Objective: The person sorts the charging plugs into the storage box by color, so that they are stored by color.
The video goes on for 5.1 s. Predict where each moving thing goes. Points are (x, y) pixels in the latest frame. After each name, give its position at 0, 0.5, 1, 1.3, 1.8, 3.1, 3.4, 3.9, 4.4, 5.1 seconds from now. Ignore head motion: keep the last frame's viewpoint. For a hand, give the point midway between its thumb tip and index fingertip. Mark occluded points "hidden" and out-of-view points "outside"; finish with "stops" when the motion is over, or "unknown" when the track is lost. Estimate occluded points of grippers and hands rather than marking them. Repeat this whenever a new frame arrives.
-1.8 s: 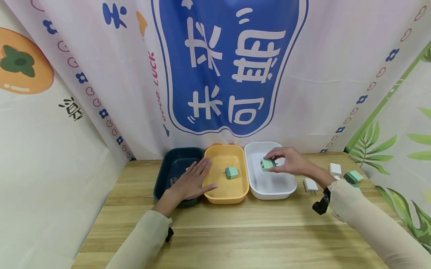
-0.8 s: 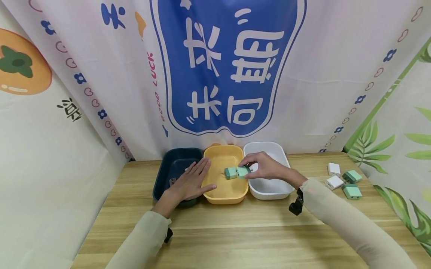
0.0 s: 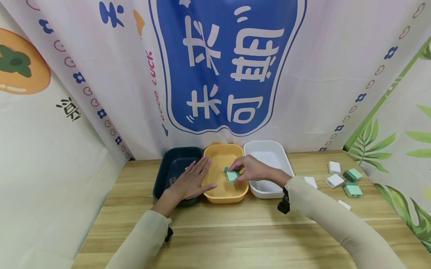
right hand: (225, 177) (223, 180) (224, 179) (224, 178) (230, 177) (253, 175) (262, 176) (276, 176) (293, 175) (314, 177)

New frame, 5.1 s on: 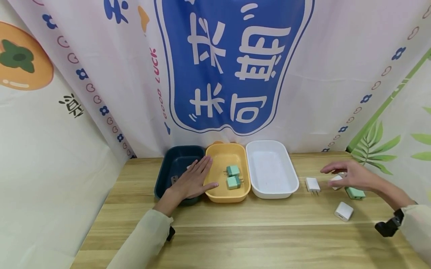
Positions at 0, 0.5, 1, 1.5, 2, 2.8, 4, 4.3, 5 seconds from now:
green charging plug: (356, 193) (356, 193) (356, 193) (354, 191) (355, 191) (356, 194) (357, 192) (355, 188) (341, 180)
right hand: (317, 178) (331, 182) (339, 185) (345, 189) (345, 190) (345, 194) (344, 191) (343, 187) (332, 179)

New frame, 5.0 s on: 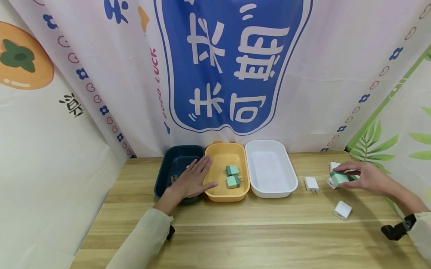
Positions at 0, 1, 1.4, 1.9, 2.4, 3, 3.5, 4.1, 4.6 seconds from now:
green charging plug: (339, 179) (305, 172) (293, 173) (278, 175) (265, 177) (251, 178) (242, 181) (238, 185) (235, 189)
right hand: (330, 178) (296, 173) (284, 174) (269, 177) (257, 178) (242, 179) (233, 182) (228, 186) (227, 187)

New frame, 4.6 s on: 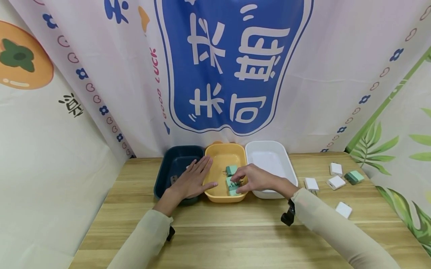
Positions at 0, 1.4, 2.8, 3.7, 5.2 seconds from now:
right hand: (227, 187) (241, 179) (269, 174) (290, 171) (332, 171)

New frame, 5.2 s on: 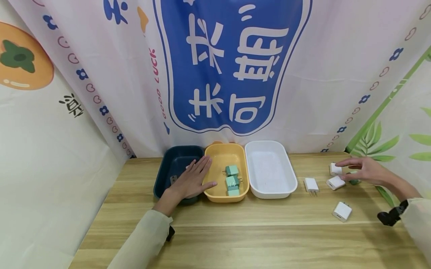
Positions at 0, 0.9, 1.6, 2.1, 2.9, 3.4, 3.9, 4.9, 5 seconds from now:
green charging plug: (354, 180) (354, 180) (354, 178) (356, 182) (357, 183) (354, 178) (344, 173) (320, 167) (316, 166)
right hand: (331, 171) (340, 176) (341, 179) (342, 182) (344, 183) (341, 178) (333, 173) (309, 168) (306, 168)

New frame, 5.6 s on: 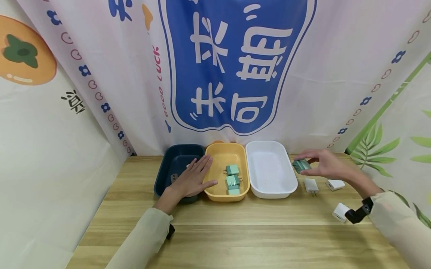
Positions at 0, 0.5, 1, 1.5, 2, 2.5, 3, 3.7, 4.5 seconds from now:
green charging plug: (302, 165) (285, 167) (269, 168) (253, 169) (242, 170) (234, 173) (229, 174) (219, 181) (219, 181)
right hand: (290, 167) (274, 168) (258, 170) (242, 171) (231, 170) (223, 172) (219, 173) (217, 173) (230, 168)

